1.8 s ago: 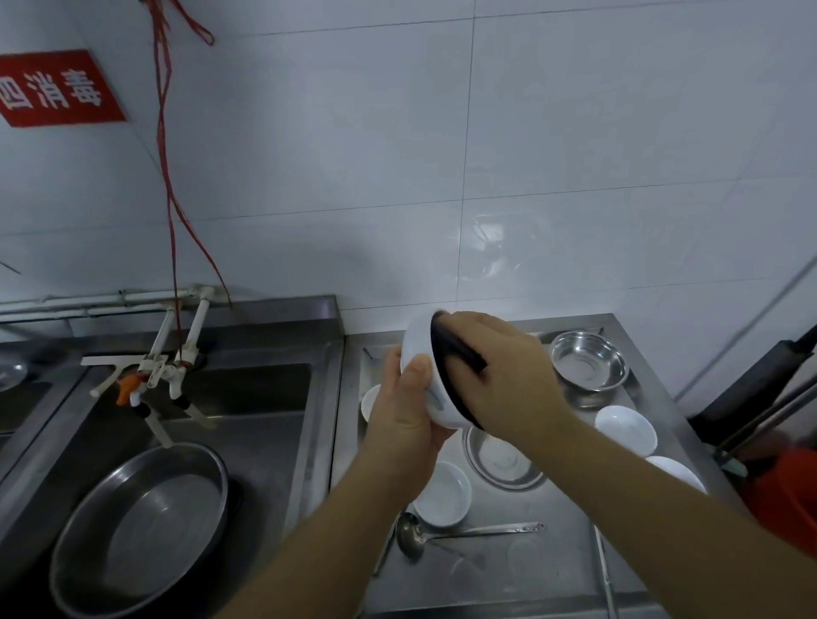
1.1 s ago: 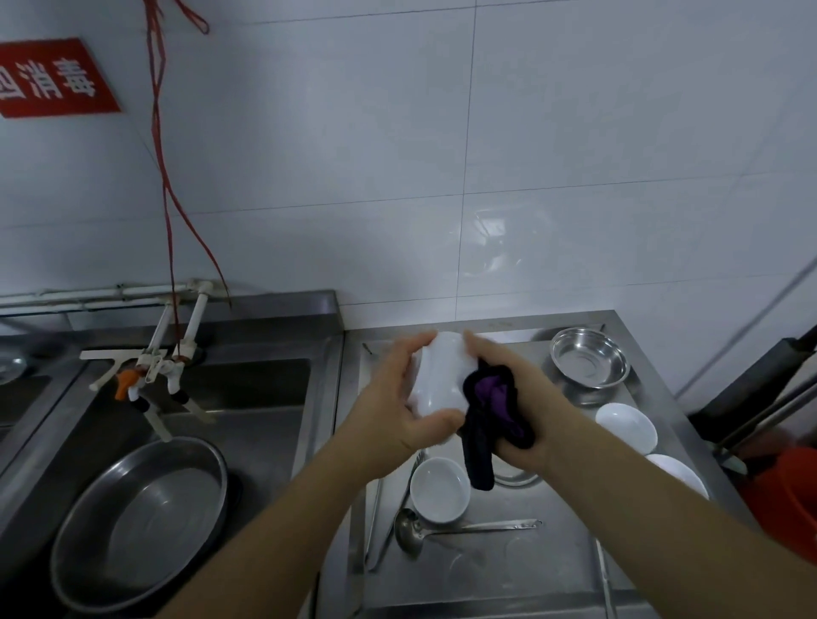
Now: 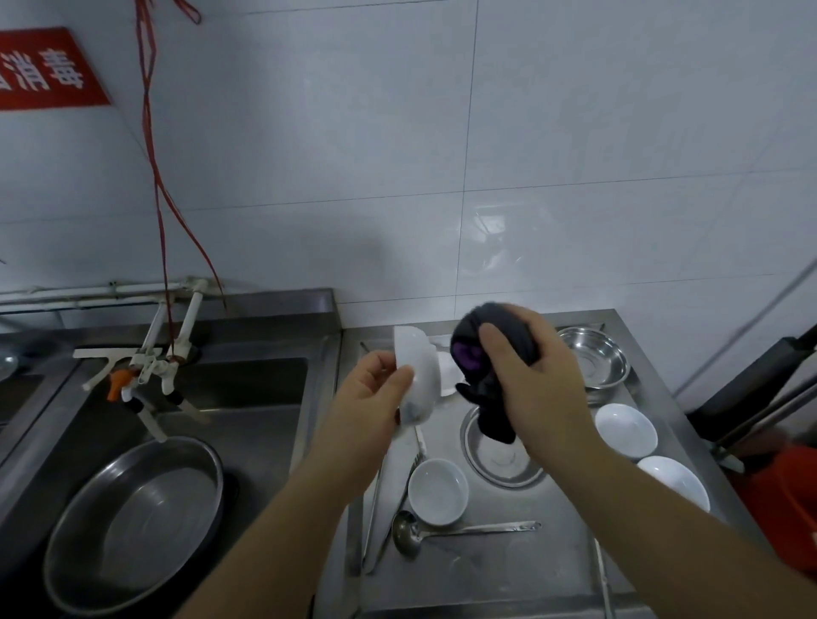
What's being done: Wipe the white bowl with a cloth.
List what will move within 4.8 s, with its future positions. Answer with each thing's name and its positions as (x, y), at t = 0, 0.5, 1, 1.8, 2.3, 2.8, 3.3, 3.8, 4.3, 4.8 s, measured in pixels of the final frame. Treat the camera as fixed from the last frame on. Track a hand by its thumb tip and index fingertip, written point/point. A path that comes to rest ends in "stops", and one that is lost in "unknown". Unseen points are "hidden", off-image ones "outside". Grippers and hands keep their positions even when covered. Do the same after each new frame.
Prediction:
dark grey and purple cloth: (488, 357) (467, 336) (511, 393) (497, 396) (502, 383) (545, 435) (665, 471) outside outside (714, 407)
white ceramic bowl: (416, 374) (453, 404) (481, 368) (467, 363) (461, 372) (504, 384) (617, 410) outside (772, 460) (665, 410)
left hand: (405, 370)/(418, 366) (437, 399)/(452, 391) (472, 403)/(481, 390) (469, 386)/(480, 365) (476, 415)/(469, 423) (501, 431)/(517, 409) (563, 413)/(575, 402) (783, 484)/(773, 461) (738, 458)/(736, 443) (638, 415)/(632, 408)
right hand: (485, 328)/(486, 312) (466, 320)/(455, 302) (480, 345)/(463, 356) (486, 353)/(460, 365) (503, 353)/(492, 338) (539, 367)/(524, 373) (674, 399)/(627, 406) outside outside (700, 411)/(716, 389)

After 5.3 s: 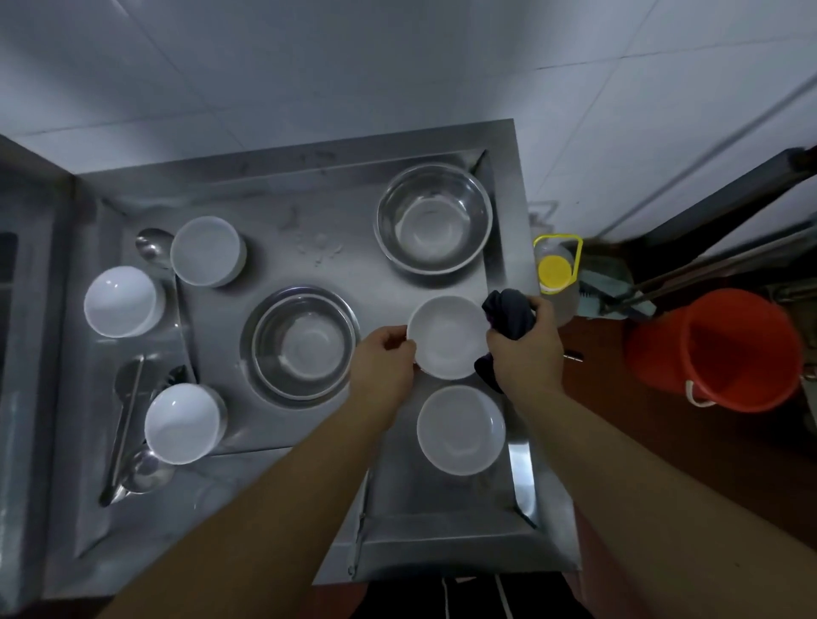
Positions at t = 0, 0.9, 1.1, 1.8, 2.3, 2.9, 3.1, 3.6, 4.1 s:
dark grey and purple cloth: (507, 322) (517, 376) (488, 438) (340, 581) (184, 494) (185, 445) (192, 439) (123, 447) outside
white ceramic bowl: (184, 422) (184, 422) (184, 422) (184, 422) (184, 422) (184, 422) (185, 424) (137, 439) outside
left hand: (411, 343)/(415, 330) (398, 390)/(395, 364) (385, 449)/(390, 421) outside/(230, 570) (89, 527)/(108, 508) (142, 428)/(144, 428) (151, 422)/(152, 423) (115, 424)/(112, 426) outside
right hand: (494, 338)/(513, 307) (501, 387)/(513, 364) (473, 448)/(488, 443) (350, 606)/(339, 563) (182, 513)/(190, 484) (175, 456)/(186, 434) (182, 450)/(191, 430) (117, 444)/(114, 425) outside

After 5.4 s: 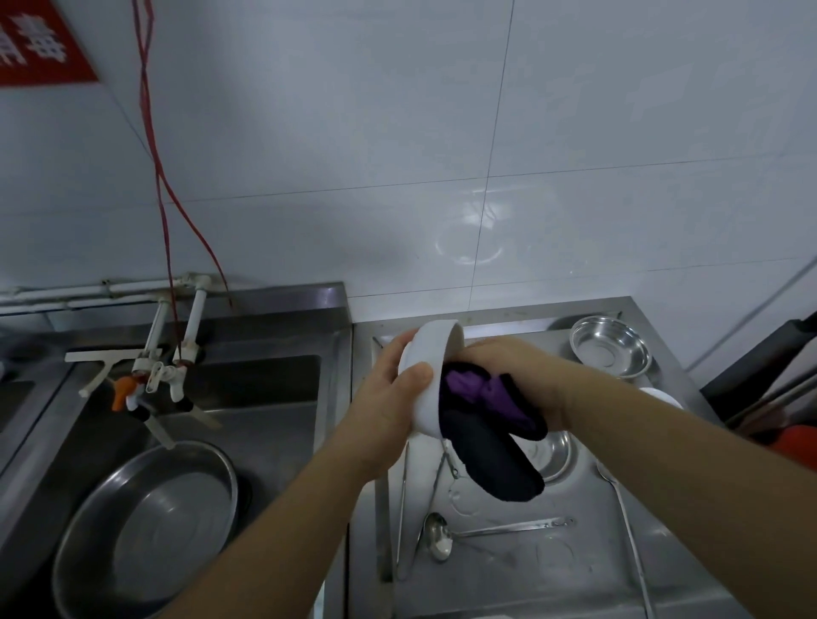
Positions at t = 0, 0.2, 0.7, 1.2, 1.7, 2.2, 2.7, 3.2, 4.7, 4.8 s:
dark grey and purple cloth: (488, 424) (477, 390) (462, 390) (485, 436) (501, 444) (502, 445) (490, 379) (467, 359) (484, 378) (485, 378)
white ceramic bowl: (430, 374) (421, 371) (431, 387) (445, 397) (456, 398) (456, 372) (421, 395) (446, 424) (441, 350) (440, 351)
left hand: (442, 359)/(433, 334) (433, 354)/(430, 334) (435, 366)/(431, 350) (463, 410)/(438, 345) (444, 388)/(426, 345) (406, 383)/(434, 374) (413, 390)/(423, 375) (432, 428)/(449, 412) (463, 389)/(478, 371) (466, 397)/(476, 387)
right hand: (437, 365)/(426, 383) (462, 342)/(424, 348) (446, 377)/(434, 359) (465, 360)/(433, 379) (485, 364)/(446, 365) (505, 363)/(461, 368) (492, 345)/(492, 330) (459, 333)/(450, 317) (478, 339)/(469, 332) (488, 341)/(478, 327)

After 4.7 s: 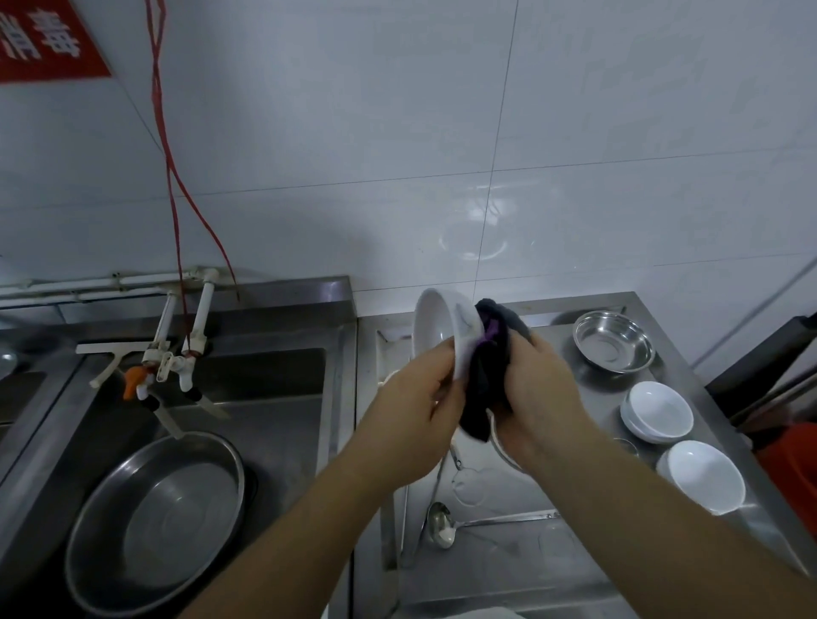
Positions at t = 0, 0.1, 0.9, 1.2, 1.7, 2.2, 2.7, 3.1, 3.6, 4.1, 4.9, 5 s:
dark grey and purple cloth: (489, 364) (490, 365) (553, 451) (642, 476) outside outside outside (724, 391) (708, 391) (748, 401) (752, 534) (729, 545)
white ceramic bowl: (447, 336) (446, 337) (517, 400) (600, 426) outside outside (752, 425) (679, 396) (670, 401) stops
left hand: (469, 373)/(483, 356) (471, 381)/(481, 372) (496, 397)/(488, 366) (547, 396)/(576, 385) outside outside (709, 411)/(710, 406) (645, 393)/(647, 388) (637, 398)/(641, 394) (644, 403)/(630, 397) (685, 580)/(651, 554) (653, 594)/(620, 568)
right hand: (483, 326)/(474, 319) (493, 328)/(484, 315) (552, 392)/(540, 388) (639, 420)/(636, 410) outside outside (799, 427)/(806, 423) (711, 395)/(726, 384) (701, 395)/(708, 386) (734, 401)/(747, 396) (763, 556)/(759, 532) (742, 570)/(741, 548)

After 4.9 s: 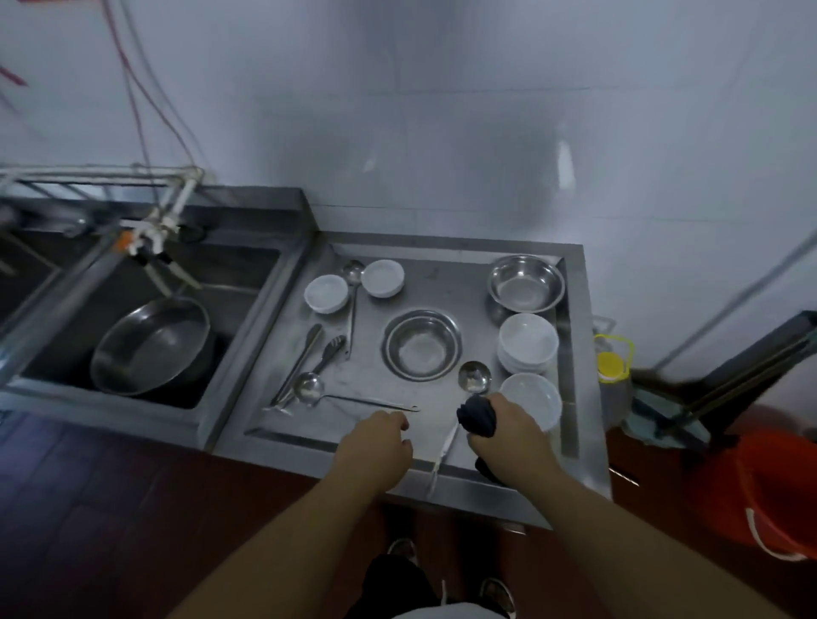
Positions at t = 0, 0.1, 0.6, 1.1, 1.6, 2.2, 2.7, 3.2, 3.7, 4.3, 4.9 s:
dark grey and purple cloth: (476, 420) (449, 420) (309, 394) (334, 363) (360, 343) (360, 347) (339, 319) (307, 264) (307, 249) (284, 261) (241, 234)
white ceramic bowl: (325, 294) (325, 294) (325, 294) (325, 294) (325, 294) (330, 293) (311, 299) (306, 299) (297, 263) (255, 221) (237, 225)
left hand: (406, 435)/(404, 419) (377, 436)/(375, 421) (248, 416)/(257, 405) (275, 374)/(279, 369) (304, 322)/(304, 321) (315, 305)/(313, 310) (295, 305)/(295, 307) (308, 285)/(321, 292) (280, 240)/(328, 258) (238, 196)/(277, 201) (215, 203)/(282, 223)
right hand: (475, 436)/(483, 420) (450, 439)/(457, 425) (302, 408)/(313, 396) (335, 373)/(340, 365) (358, 353)/(364, 345) (352, 353)/(361, 347) (329, 319)/(339, 312) (307, 268)/(310, 246) (304, 255)/(296, 228) (264, 222)/(262, 234) (237, 200)/(225, 205)

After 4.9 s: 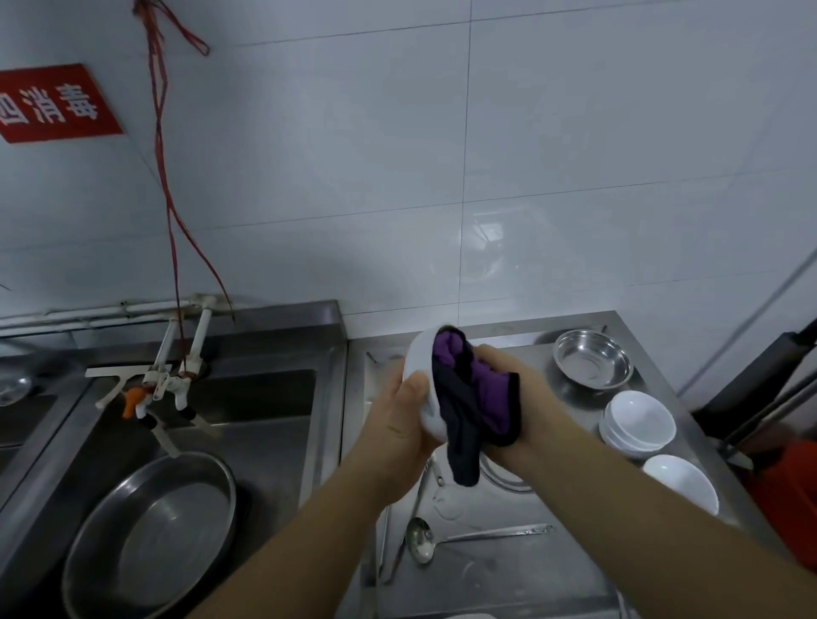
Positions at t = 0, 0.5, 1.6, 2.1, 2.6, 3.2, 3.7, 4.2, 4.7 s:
dark grey and purple cloth: (474, 398) (471, 387) (498, 425) (489, 415) (488, 335) (502, 319) (508, 380) (500, 354) (495, 364)
white ceramic bowl: (426, 380) (436, 370) (464, 379) (454, 351) (440, 372) (474, 367) (484, 344) (455, 351) (454, 340)
left hand: (446, 367)/(456, 364) (445, 345)/(440, 339) (453, 365)/(439, 343) (410, 360)/(435, 352) (431, 358)/(442, 350) (456, 356)/(477, 344) (479, 368)/(495, 347) (440, 338)/(454, 313) (461, 360)/(466, 321)
right hand: (460, 357)/(433, 364) (449, 373)/(430, 371) (491, 337)/(457, 351) (508, 334)/(462, 346) (472, 324)/(482, 297) (509, 281)/(482, 288) (496, 324)/(470, 334) (487, 312)/(482, 315) (488, 317)/(461, 328)

